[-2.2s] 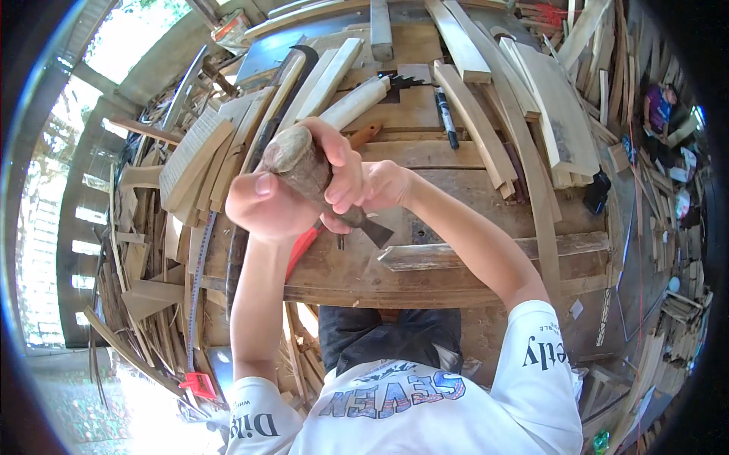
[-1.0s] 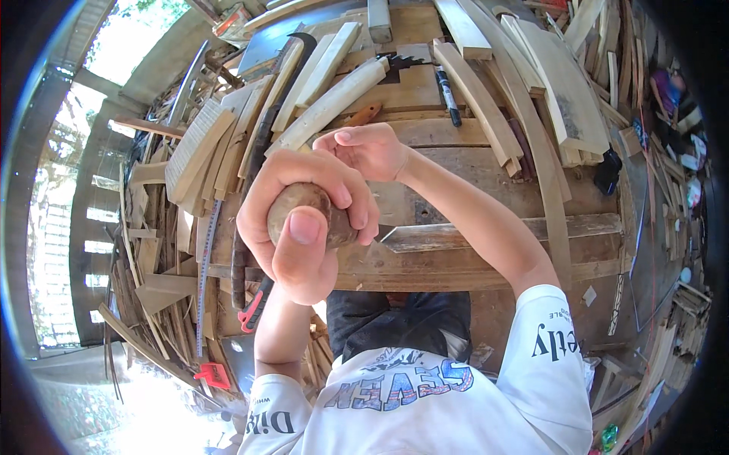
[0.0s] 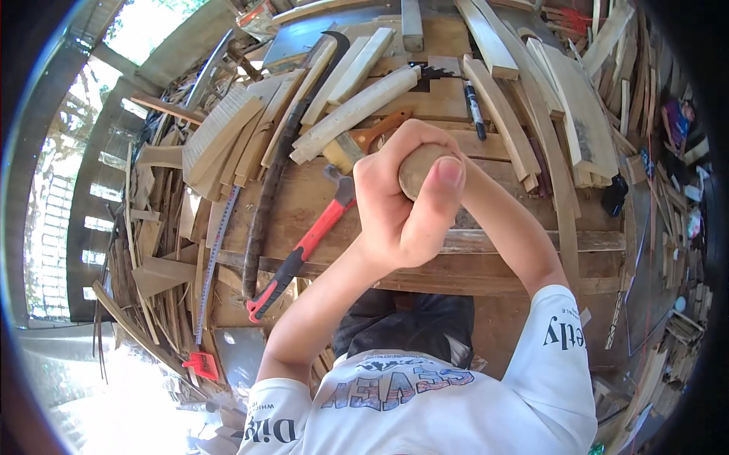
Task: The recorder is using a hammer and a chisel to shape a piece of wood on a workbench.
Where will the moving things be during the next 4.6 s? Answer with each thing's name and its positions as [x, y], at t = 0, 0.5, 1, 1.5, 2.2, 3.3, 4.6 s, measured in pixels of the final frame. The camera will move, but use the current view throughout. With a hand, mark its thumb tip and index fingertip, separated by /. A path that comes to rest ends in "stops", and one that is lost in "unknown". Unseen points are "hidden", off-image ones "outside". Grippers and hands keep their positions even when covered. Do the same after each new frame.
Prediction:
wood-handled chisel: [421, 173] [414, 176] [405, 183] [394, 187] [395, 172] [387, 183] [359, 202]
red and black claw hammer: [317, 232] [317, 232] [311, 213] [231, 170] [114, 155] [218, 189] [312, 231]
left hand: [462, 153]/[458, 145] [347, 173]/[344, 120] [314, 215]/[305, 218] [191, 203]/[220, 244] [71, 212]/[145, 235] [200, 213]/[215, 248] [316, 235]/[312, 243]
right hand: [426, 187]/[387, 203] [452, 201]/[409, 209] [443, 204]/[403, 219] [435, 203]/[394, 217] [432, 197]/[391, 208] [426, 202]/[390, 218] [401, 206]/[361, 236]

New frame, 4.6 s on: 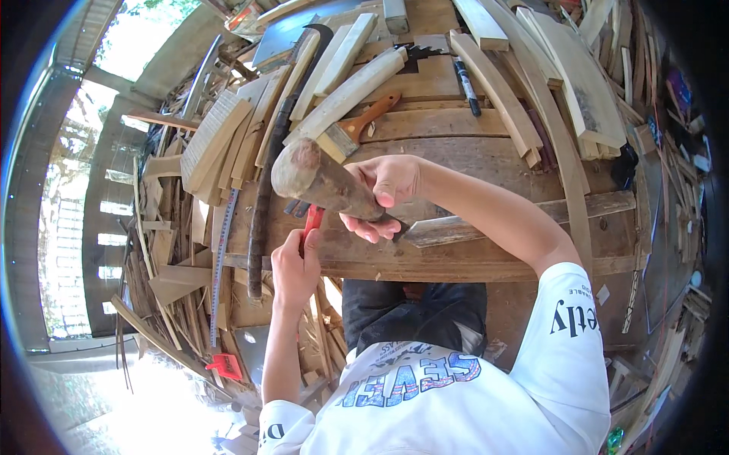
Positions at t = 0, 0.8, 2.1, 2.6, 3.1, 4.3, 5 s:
wood-handled chisel: [344, 196] [341, 199] [387, 69] [379, 77] [571, 164] [620, 245] [585, 296]
red and black claw hammer: [310, 227] [156, 237] [284, 235] stops
pointed wooden slat: [538, 216] [538, 216] [538, 216] [500, 222] [438, 240] [424, 245] [416, 254]
left hand: [314, 231]/[311, 239] [141, 247]/[173, 236] [389, 252]/[383, 226] [443, 252]/[427, 221] [369, 264]/[352, 245] [354, 268]/[332, 242] [388, 268]/[353, 233]
right hand: [387, 196]/[351, 230] [389, 199]/[359, 237] [403, 56]/[366, 65] [397, 67]/[355, 76] [594, 184]/[547, 186] [625, 265]/[602, 243] [567, 327]/[565, 290]

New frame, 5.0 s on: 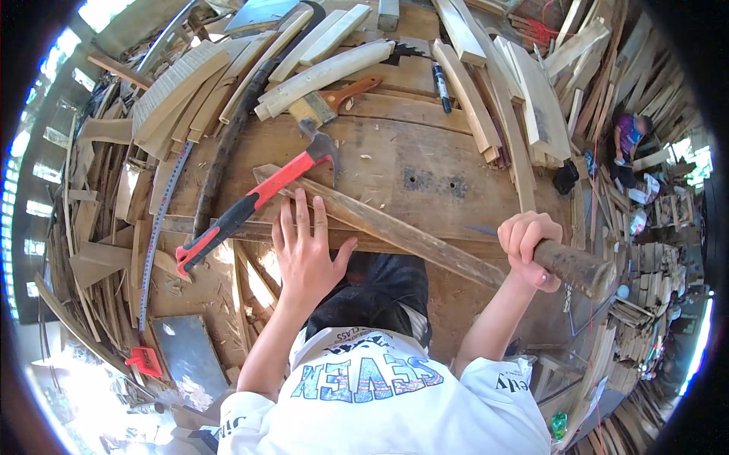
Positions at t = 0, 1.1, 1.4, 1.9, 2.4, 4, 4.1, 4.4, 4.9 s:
wood-handled chisel: [551, 253] [514, 203] [515, 185] [567, 247] [569, 231] [483, 125] stops
pointed wooden slat: [382, 225] [369, 194] [360, 189] [372, 194] [384, 177] [378, 179] stops
left hand: [348, 240]/[318, 199] [341, 235]/[295, 166] [341, 234]/[298, 172] [401, 219]/[407, 196] [404, 176]/[391, 173] [411, 208]/[417, 156] stops
right hand: [542, 275]/[531, 252] [525, 226]/[490, 188] [522, 195]/[504, 164] [564, 243]/[556, 240] [601, 242]/[569, 213] [510, 142]/[453, 137] [514, 147]/[456, 141] stops

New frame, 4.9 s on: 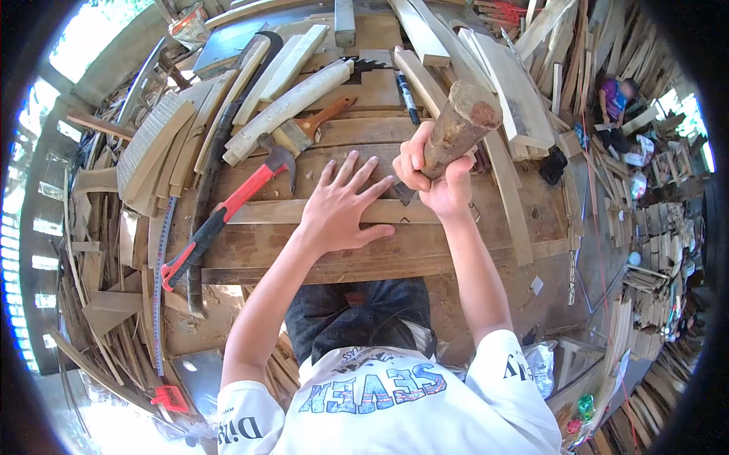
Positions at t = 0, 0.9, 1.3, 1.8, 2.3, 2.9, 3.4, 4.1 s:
wood-handled chisel: [447, 144] [442, 147] [446, 144] [443, 146] [443, 148] [427, 144] [425, 145] [406, 146]
red and black claw hammer: [235, 201] [235, 201] [235, 201] [235, 201] [235, 201] [215, 225] [217, 136] [93, 96]
right hand: [477, 168]/[419, 161] [469, 172]/[404, 174] [475, 169]/[409, 173] [469, 173]/[406, 172] [469, 176]/[412, 169] [458, 158]/[401, 170] [453, 164]/[396, 167] [435, 162]/[384, 166]

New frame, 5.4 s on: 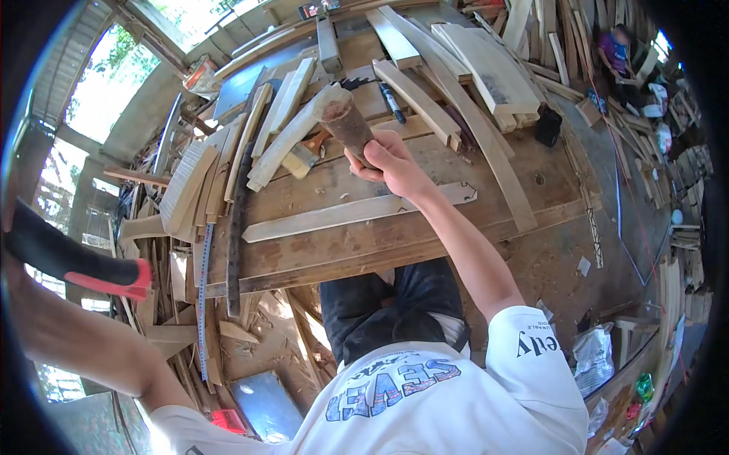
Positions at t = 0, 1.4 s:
red and black claw hammer: [34, 237] [34, 218]

